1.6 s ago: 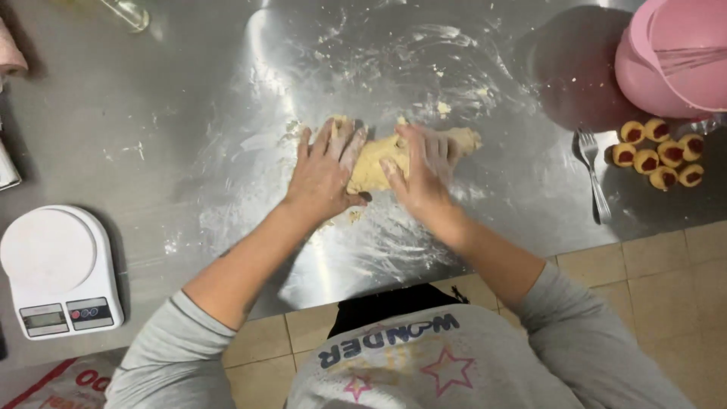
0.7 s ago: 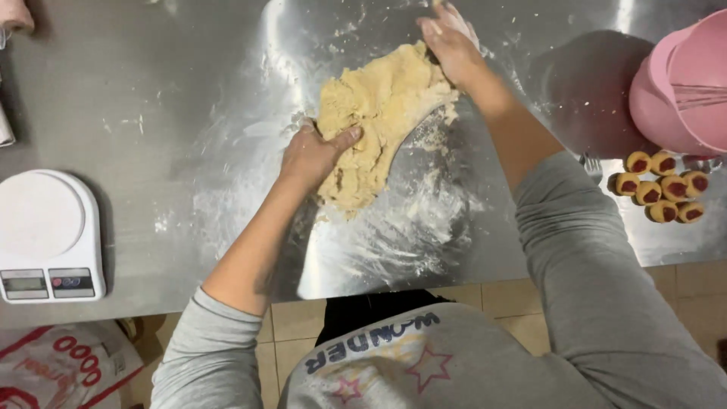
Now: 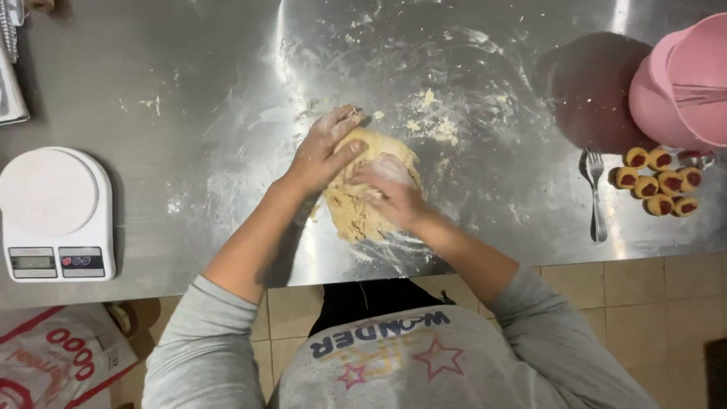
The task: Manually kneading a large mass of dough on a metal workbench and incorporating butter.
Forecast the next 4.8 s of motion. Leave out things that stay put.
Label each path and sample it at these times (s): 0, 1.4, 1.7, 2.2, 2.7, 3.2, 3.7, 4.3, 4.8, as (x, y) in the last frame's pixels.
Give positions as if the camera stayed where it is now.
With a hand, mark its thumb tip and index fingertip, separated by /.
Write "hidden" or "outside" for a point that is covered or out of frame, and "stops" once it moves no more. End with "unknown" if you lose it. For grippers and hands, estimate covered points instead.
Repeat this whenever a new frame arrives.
large mass of yellow dough: (366, 184) (380, 157) (384, 149) (379, 158) (382, 153) (397, 145) (369, 149) (391, 181) (391, 118)
left hand: (366, 158)/(362, 123) (378, 178)/(399, 107) (400, 100)/(396, 35) (368, 191)/(381, 151) (378, 161)/(393, 86) (395, 149)/(344, 129) (376, 70)/(361, 82) (389, 222)/(393, 174) (394, 91)/(374, 27)
right hand: (365, 193)/(357, 178) (393, 148)/(398, 136) (407, 67)/(410, 52) (426, 121)/(420, 130) (411, 132)/(411, 104) (446, 31)/(415, 43) (361, 154)/(344, 140) (401, 177)/(404, 146) (405, 53)/(410, 38)

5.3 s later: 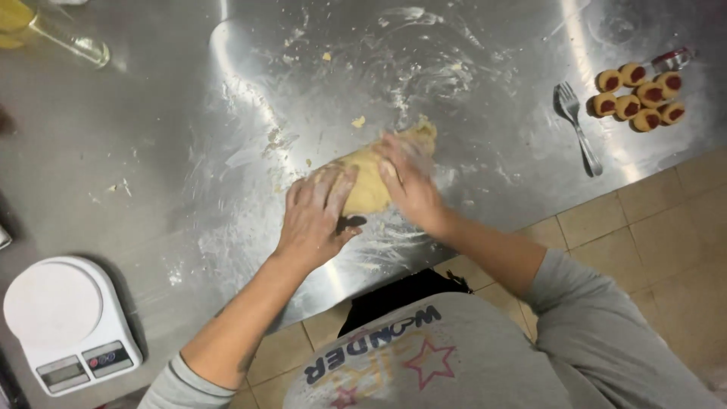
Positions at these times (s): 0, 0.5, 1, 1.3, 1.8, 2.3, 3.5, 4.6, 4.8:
large mass of yellow dough: (366, 178) (343, 150) (359, 161) (335, 187) (356, 206) (344, 192) (345, 160) (349, 159) (342, 183)
left hand: (355, 232)/(357, 175) (329, 172)/(290, 145) (311, 165)/(290, 153) (281, 90)/(305, 111) (368, 223)/(347, 171) (343, 187)/(303, 119) (329, 152)/(305, 87) (335, 189)/(309, 173) (330, 218)/(325, 219)
right hand: (376, 164)/(376, 136) (327, 116)/(316, 104) (344, 70)/(333, 68) (314, 131)/(302, 128) (349, 167)/(340, 150) (317, 140)/(313, 119) (339, 115)/(329, 103) (331, 122)/(319, 106) (349, 25)/(308, 51)

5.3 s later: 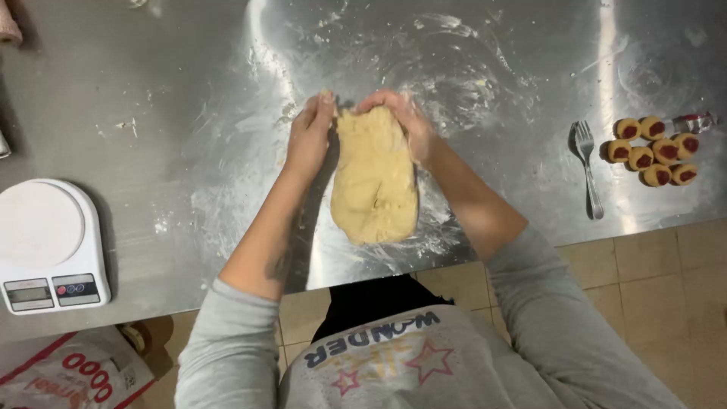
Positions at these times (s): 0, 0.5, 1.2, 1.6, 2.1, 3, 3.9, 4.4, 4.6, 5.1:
large mass of yellow dough: (374, 176) (407, 226) (405, 143) (404, 192) (401, 181) (418, 162) (370, 166) (384, 224) (386, 222) (378, 154)
left hand: (334, 98)/(334, 102) (411, 244)/(416, 182) (406, 102)/(387, 52) (398, 224)/(405, 178) (389, 198)/(369, 127) (397, 208)/(384, 155) (329, 225)/(293, 196) (386, 283)/(388, 198) (378, 235)/(379, 190) (372, 123)/(339, 81)
right hand: (408, 98)/(363, 108) (424, 217)/(418, 178) (396, 74)/(397, 52) (396, 161)/(399, 164) (394, 149)/(378, 126) (393, 183)/(396, 156) (379, 89)/(364, 88) (397, 241)/(388, 233) (370, 225)/(372, 215) (344, 72)/(344, 72)

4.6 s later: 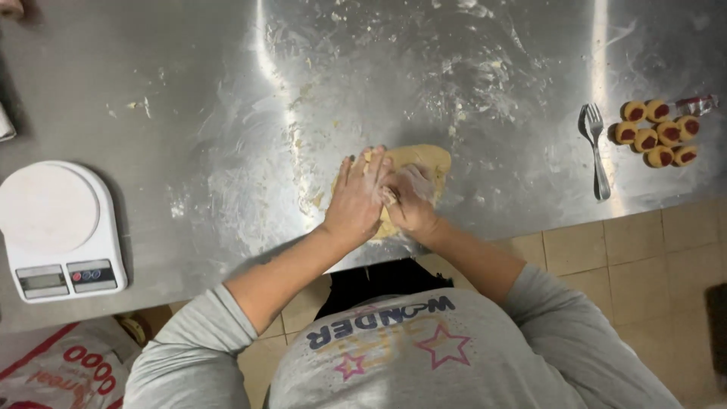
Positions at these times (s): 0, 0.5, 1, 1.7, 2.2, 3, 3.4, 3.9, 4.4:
large mass of yellow dough: (393, 187) (384, 123) (402, 169) (379, 95) (378, 139) (389, 133) (408, 135) (423, 141) (397, 129)
left hand: (384, 203)/(386, 156) (379, 90)/(345, 46) (390, 220)/(386, 150) (366, 98)/(335, 93) (369, 148)/(311, 91) (386, 112)/(363, 60) (391, 168)/(395, 127) (405, 162)/(381, 130) (376, 150)/(366, 154)
right hand: (378, 188)/(380, 179) (352, 35)/(351, 37) (407, 186)/(398, 164) outside (369, 83)/(353, 90) (365, 49)/(375, 43) (399, 90)/(380, 105) (396, 116)/(394, 117) outside/(356, 7)

